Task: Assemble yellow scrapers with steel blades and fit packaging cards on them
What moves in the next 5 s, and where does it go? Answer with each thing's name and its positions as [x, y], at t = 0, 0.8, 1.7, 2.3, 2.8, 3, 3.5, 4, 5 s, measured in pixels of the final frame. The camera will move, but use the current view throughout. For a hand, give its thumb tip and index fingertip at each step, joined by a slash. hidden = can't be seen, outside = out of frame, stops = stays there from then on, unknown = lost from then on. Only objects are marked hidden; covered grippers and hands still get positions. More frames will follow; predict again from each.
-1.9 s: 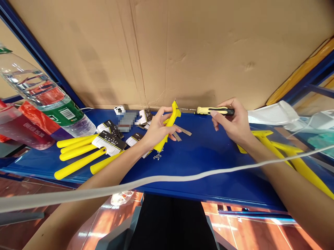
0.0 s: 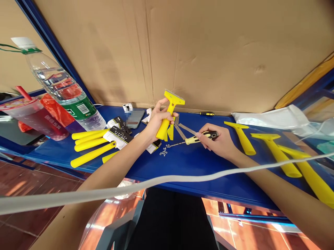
yellow scraper with steel blade: [169, 113] [171, 116] [174, 121] stops
yellow and black screwdriver: [195, 140] [210, 122] [218, 113] [216, 113] [216, 113] [215, 114] [215, 114] [215, 114] [219, 114]
left hand: [173, 119]/[170, 100] [175, 123]/[173, 104] [177, 125]/[177, 108] stops
right hand: [192, 135]/[200, 139] [216, 113]/[220, 122] [225, 104]/[228, 115] [222, 106]/[225, 116] [223, 106]/[226, 115] [222, 107]/[225, 116] [221, 107]/[225, 115] [221, 107]/[224, 115] [224, 105]/[229, 115]

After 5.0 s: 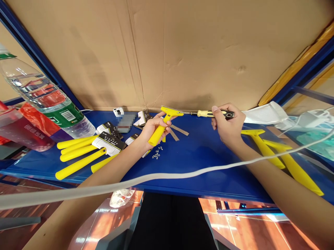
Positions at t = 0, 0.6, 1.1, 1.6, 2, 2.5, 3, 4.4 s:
left hand: [167, 126]/[167, 109] [169, 128]/[167, 110] [171, 131]/[169, 112] [173, 131]/[170, 113] [171, 130]/[168, 113] [175, 127]/[167, 111] [173, 129]/[165, 113] [171, 132]/[165, 114]
right hand: [211, 106]/[217, 115] [210, 106]/[216, 115] [206, 109]/[216, 110] [206, 111]/[212, 107] [203, 110]/[208, 108] [207, 113]/[211, 111] [205, 118]/[210, 111] [205, 115]/[212, 110]

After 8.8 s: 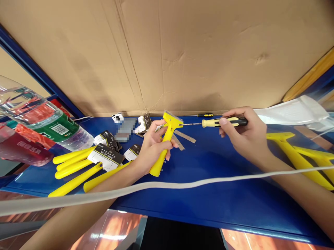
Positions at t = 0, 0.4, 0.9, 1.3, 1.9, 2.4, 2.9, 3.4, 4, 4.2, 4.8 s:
yellow and black screwdriver: [214, 123] [213, 124] [214, 124] [213, 124] [213, 123] [211, 125] [212, 124] [211, 125] [209, 127] [209, 125] [208, 128]
right hand: [216, 121]/[223, 117] [214, 122]/[224, 118] [217, 121]/[226, 118] [215, 125]/[223, 119] [216, 122]/[225, 118] [212, 128]/[221, 121] [216, 126]/[223, 119] [211, 125]/[220, 121] [210, 125]/[217, 125] [209, 130]/[220, 119] [208, 128]/[216, 128]

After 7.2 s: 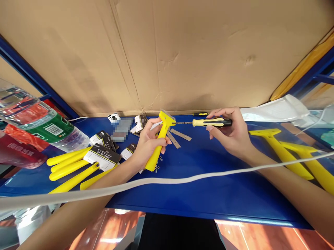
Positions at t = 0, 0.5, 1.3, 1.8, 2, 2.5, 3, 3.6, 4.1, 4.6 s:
yellow scraper with steel blade: [161, 138] [161, 137] [153, 128] [155, 124] [156, 123] [147, 118] [161, 126] [187, 112] [189, 104] [196, 105]
yellow and black screwdriver: [204, 123] [204, 122] [208, 115] [204, 116] [204, 116] [205, 114] [186, 122] [207, 113] [206, 113] [211, 113]
black and white packaging card: [140, 122] [140, 122] hidden hidden hidden hidden hidden [142, 117] [142, 120] [141, 105]
left hand: [170, 144]/[163, 122] [170, 144]/[163, 122] [160, 134]/[155, 111] [162, 131]/[158, 104] [164, 127]/[161, 104] [151, 111]/[154, 107] [169, 123]/[166, 117] [156, 118]/[147, 113] [144, 124]/[140, 116] [139, 110]/[136, 102]
right hand: [203, 128]/[215, 118] [203, 124]/[212, 119] [216, 108]/[216, 117] [210, 113]/[209, 117] [208, 114]/[206, 116] [210, 110]/[204, 121] [173, 124]/[172, 127] [184, 123]/[192, 124] [188, 118]/[194, 118] [193, 117]/[196, 117]

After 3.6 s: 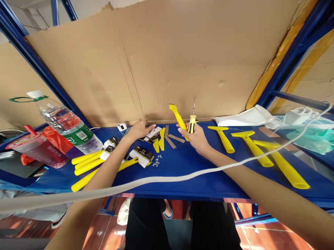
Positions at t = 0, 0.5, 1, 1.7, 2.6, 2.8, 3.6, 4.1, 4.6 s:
yellow scraper with steel blade: [179, 120] [181, 115] [186, 115] [185, 119] [172, 127] [172, 128] [182, 121] [191, 120] [193, 121]
yellow and black screwdriver: [193, 120] [193, 120] [197, 120] [198, 120] [185, 126] [186, 128] [194, 121] [207, 118] [206, 117]
black and white packaging card: [146, 126] [145, 129] [145, 116] [163, 123] [147, 137] [147, 138] [154, 131] [166, 132] [172, 131]
left hand: [156, 126]/[150, 123] [147, 132]/[143, 125] [143, 120]/[142, 114] [160, 121]/[156, 125] [156, 123]/[159, 129] [154, 123]/[162, 127] [156, 124]/[160, 126] [164, 126]/[167, 127] [174, 139]/[166, 122]
right hand: [176, 128]/[184, 129] [180, 125]/[185, 125] [184, 124]/[187, 124] [185, 121]/[190, 125] [176, 132]/[182, 136] [174, 134]/[180, 137] [182, 122]/[185, 126] [187, 120]/[197, 123] [189, 117]/[196, 122]

